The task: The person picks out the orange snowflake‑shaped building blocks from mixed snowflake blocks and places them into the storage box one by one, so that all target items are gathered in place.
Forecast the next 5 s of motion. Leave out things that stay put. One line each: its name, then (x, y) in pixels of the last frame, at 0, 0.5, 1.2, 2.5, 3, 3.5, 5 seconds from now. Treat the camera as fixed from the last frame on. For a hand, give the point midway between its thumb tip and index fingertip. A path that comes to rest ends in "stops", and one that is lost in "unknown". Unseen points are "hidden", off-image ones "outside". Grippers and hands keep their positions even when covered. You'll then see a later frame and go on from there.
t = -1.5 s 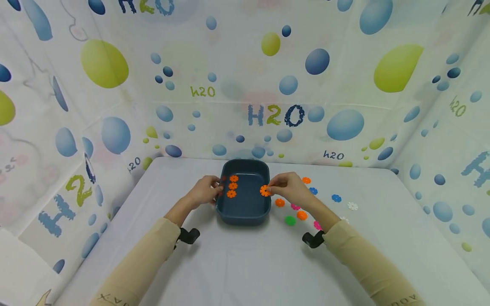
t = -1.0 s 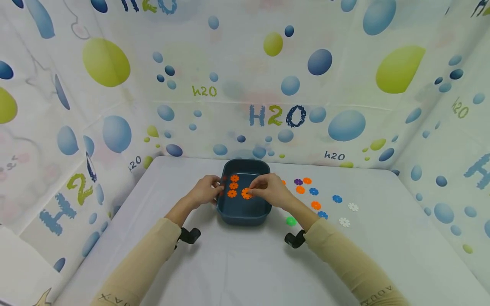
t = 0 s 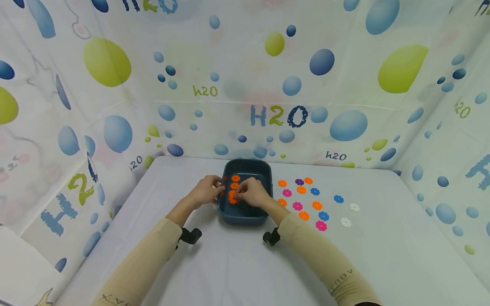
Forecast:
right hand: (229, 196) (229, 199) (229, 200) (237, 193) (256, 192) (288, 184) (303, 180)

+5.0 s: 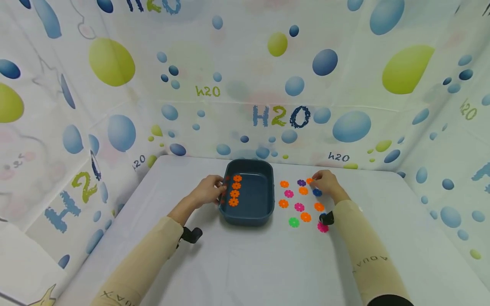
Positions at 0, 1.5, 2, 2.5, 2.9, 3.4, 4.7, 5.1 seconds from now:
orange snowflake block: (310, 181) (316, 177) (309, 176) (295, 183) (280, 189) (260, 196) (234, 210) (233, 210)
right hand: (305, 181) (313, 175) (306, 175) (292, 181) (277, 187) (256, 195) (231, 208) (228, 209)

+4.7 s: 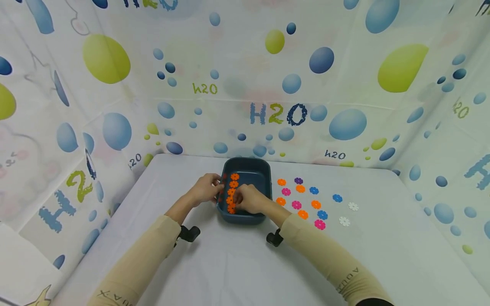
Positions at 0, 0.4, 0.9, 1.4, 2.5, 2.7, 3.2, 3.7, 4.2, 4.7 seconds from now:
right hand: (229, 206) (226, 207) (225, 208) (225, 208) (238, 199) (251, 197) (285, 193) (306, 195) (312, 203) (310, 205)

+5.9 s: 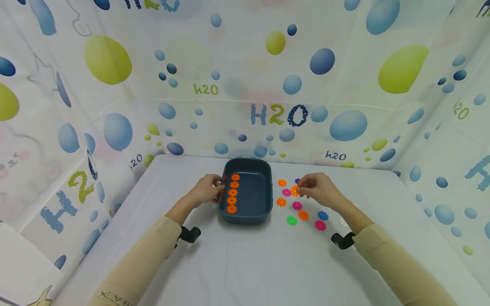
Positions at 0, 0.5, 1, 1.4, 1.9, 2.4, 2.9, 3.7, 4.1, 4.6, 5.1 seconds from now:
orange snowflake block: (296, 191) (265, 182) (247, 174) (242, 170) (244, 172) stops
right hand: (291, 189) (262, 182) (244, 173) (239, 168) (241, 171) (243, 176) (244, 176) (244, 162) (261, 168) (284, 173) (298, 182)

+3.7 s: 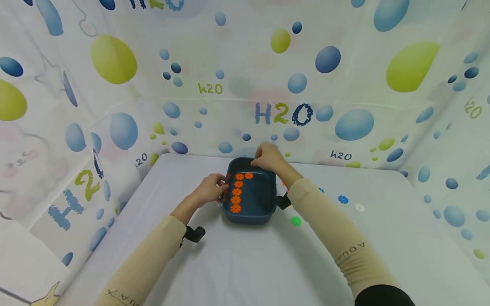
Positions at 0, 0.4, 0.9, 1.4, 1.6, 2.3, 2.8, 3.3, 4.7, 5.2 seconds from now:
orange snowflake block: (305, 189) (305, 189) (305, 189) (305, 189) (305, 189) (305, 189) (306, 188) (301, 186) (250, 171) (249, 178)
right hand: (248, 162) (265, 168) (289, 173) (302, 182) (303, 185) (301, 188) (302, 187) (297, 185) (245, 169) (245, 176)

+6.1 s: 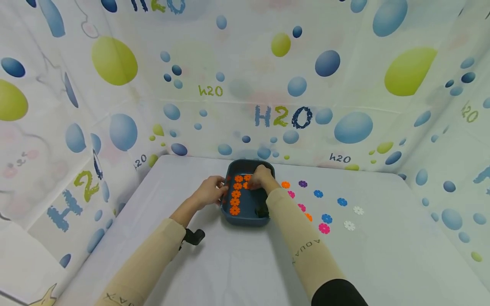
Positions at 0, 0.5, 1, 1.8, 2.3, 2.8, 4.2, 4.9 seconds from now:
orange snowflake block: (309, 217) (309, 217) (309, 217) (309, 217) (309, 217) (307, 217) (296, 203) (259, 194)
right hand: (245, 182) (242, 180) (245, 176) (282, 189) (299, 206) (301, 216) (293, 202) (255, 192)

